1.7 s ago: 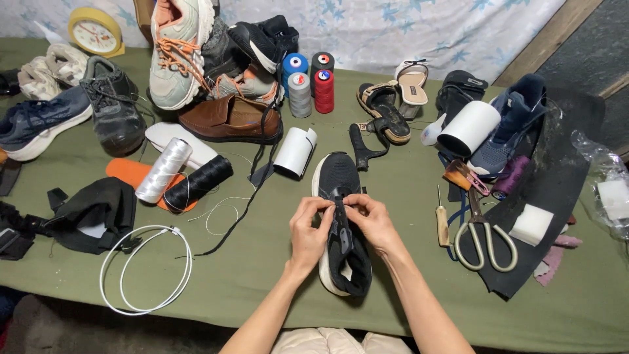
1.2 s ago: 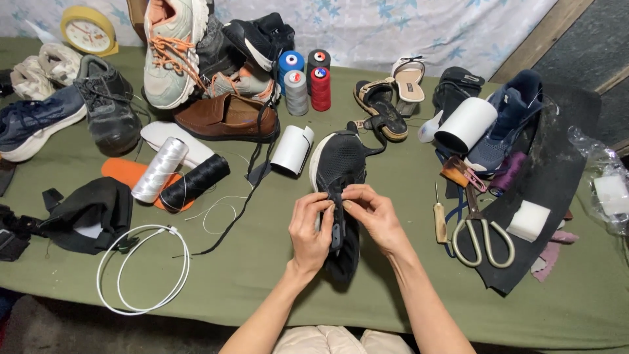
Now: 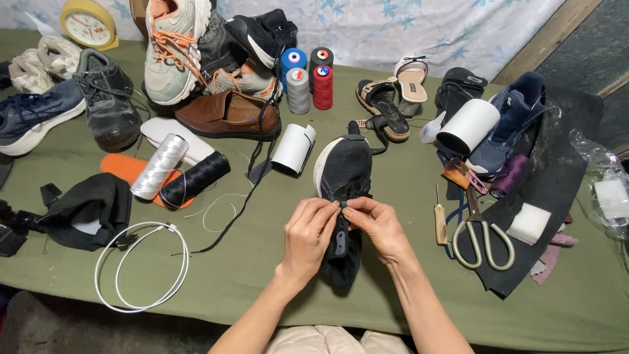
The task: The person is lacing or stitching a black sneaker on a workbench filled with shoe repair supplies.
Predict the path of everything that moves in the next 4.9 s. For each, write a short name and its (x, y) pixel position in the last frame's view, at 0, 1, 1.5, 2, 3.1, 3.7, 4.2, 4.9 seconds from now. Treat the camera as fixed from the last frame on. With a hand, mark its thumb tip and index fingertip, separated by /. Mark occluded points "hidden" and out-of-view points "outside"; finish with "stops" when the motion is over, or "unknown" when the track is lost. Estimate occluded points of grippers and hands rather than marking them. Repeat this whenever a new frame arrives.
black sneaker with white sole: (342, 211) (336, 202) (341, 204) (348, 205) (371, 206) (369, 206) (374, 208) (375, 206)
black shoelace: (343, 202) (339, 195) (344, 196) (349, 195) (360, 205) (360, 205) (365, 206) (371, 205)
left hand: (335, 207)/(337, 207) (329, 208)/(330, 209) (328, 208)/(331, 203) (354, 229)/(336, 197) (346, 224)/(352, 215) (347, 227)/(354, 217) (351, 229)/(359, 219) (362, 225)/(364, 214)
right hand: (346, 212)/(346, 205) (345, 208)/(340, 203) (347, 208)/(341, 205) (351, 208)/(345, 205) (361, 208)/(360, 204) (362, 209)/(363, 204) (367, 211)/(365, 208) (373, 203)/(370, 202)

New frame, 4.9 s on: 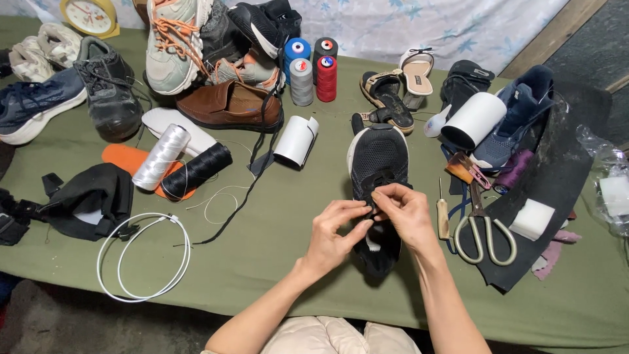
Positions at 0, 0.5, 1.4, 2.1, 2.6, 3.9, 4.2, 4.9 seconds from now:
black sneaker with white sole: (378, 200) (365, 198) (345, 205) stops
black shoelace: (374, 199) (365, 186) (332, 186) (328, 188) stops
left hand: (364, 218)/(367, 207) (355, 197)/(359, 191) (326, 188)/(325, 187) (319, 191)/(323, 190) (318, 191)/(322, 191) (324, 194)/(324, 196) stops
right hand: (376, 196)/(373, 195) (368, 190)/(366, 190) (334, 185)/(335, 187) (334, 200)/(333, 192) stops

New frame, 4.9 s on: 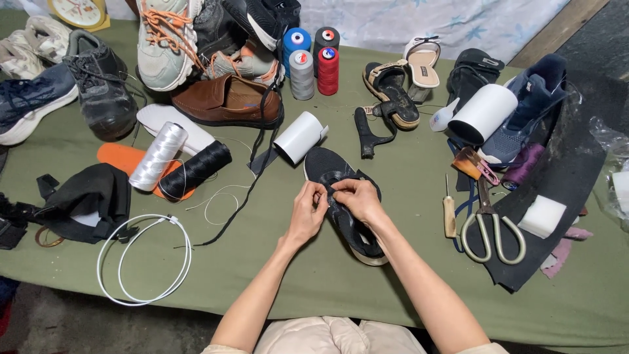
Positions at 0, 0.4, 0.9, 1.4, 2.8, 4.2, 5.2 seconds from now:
right hand: (337, 197)/(334, 188) (336, 196)/(333, 188) (336, 197)/(334, 188) (337, 194)/(337, 186) (335, 195)/(337, 188) (344, 203)/(345, 199) (333, 209)/(331, 199)

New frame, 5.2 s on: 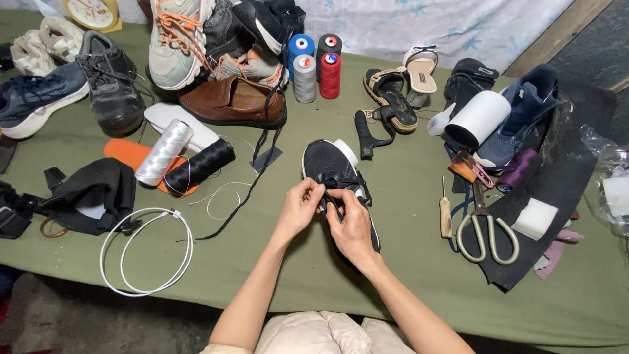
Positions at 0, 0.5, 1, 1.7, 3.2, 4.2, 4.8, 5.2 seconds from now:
black sneaker with white sole: (340, 197) (339, 197) (337, 195) (335, 196) (336, 201) (353, 178) (348, 174) (346, 173)
black shoelace: (326, 188) (317, 188) (296, 180) (271, 198) (330, 185) (368, 163) (360, 185) (352, 195)
left hand: (322, 184)/(322, 195) (311, 181)/(315, 195) (280, 170)/(289, 185) (216, 177)/(217, 199) (331, 200)/(314, 186) (350, 180)/(325, 151) (348, 176)/(329, 151) (345, 174)/(326, 152)
right hand: (331, 205)/(330, 195) (324, 216)/(331, 196) (328, 214)/(337, 218) (330, 212)/(335, 214) (346, 212)/(361, 192) (376, 187)/(397, 161) (348, 194)/(345, 193) (340, 202)/(336, 200)

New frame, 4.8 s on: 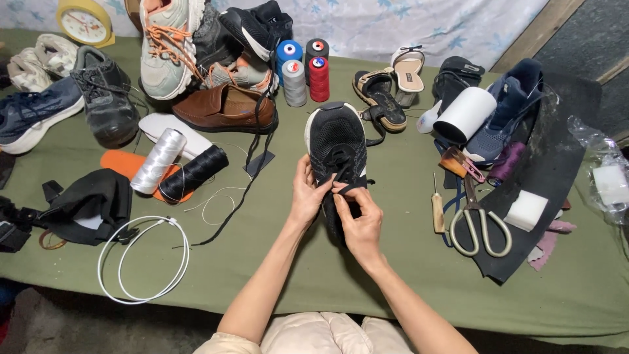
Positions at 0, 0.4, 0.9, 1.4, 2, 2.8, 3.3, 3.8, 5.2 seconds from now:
black sneaker with white sole: (337, 174) (335, 173) (337, 172) (338, 173) (336, 178) (364, 176) (359, 179) (359, 177) (367, 175)
black shoelace: (349, 184) (340, 193) (342, 192) (357, 188) (373, 182) (373, 187) (364, 185) (358, 185) (357, 185)
left hand: (338, 176)/(319, 152) (335, 174)/(316, 154) (337, 174)/(318, 153) (331, 174)/(319, 147) (325, 181)/(310, 173) (346, 200)/(345, 198) (355, 215)/(354, 217) (354, 217)/(354, 217) (339, 190)/(338, 153)
right hand: (337, 193)/(334, 192) (330, 201)/(325, 199) (332, 202)/(327, 199) (353, 196)/(346, 196) (375, 186)/(369, 187) (384, 189)/(378, 186) (361, 193)/(356, 187) (355, 193)/(354, 196) (352, 194)/(353, 206)

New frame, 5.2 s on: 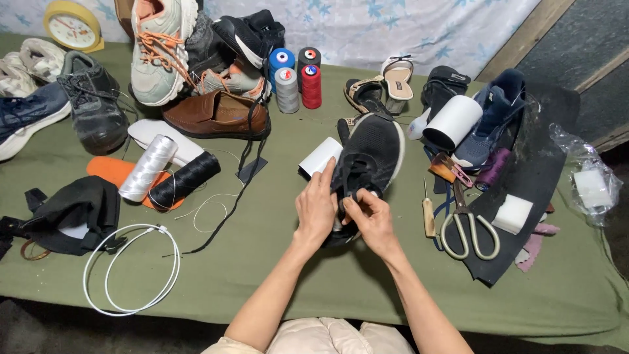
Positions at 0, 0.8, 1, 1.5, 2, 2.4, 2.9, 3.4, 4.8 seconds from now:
black sneaker with white sole: (360, 179) (328, 176) (326, 178) (324, 180) (326, 183) (328, 185) (322, 183) (317, 186) (326, 191)
black shoelace: (350, 189) (345, 184) (349, 185) (345, 187) (343, 193) (343, 193) (339, 196) (338, 206) (336, 190)
left hand: (332, 194)/(330, 157) (334, 194)/(325, 155) (329, 194)/(320, 155) (329, 198)/(315, 156) (325, 197)/(315, 162) (327, 198)/(315, 164) (325, 198)/(309, 163) (321, 194)/(296, 175) (310, 199)/(308, 202)
right hand: (346, 198)/(346, 210) (350, 187)/(346, 196) (356, 186)/(352, 197) (353, 184)/(350, 195) (353, 190)/(351, 202) (360, 190)/(359, 202) (355, 193)/(349, 204) (350, 199)/(346, 206) (355, 194)/(352, 195)

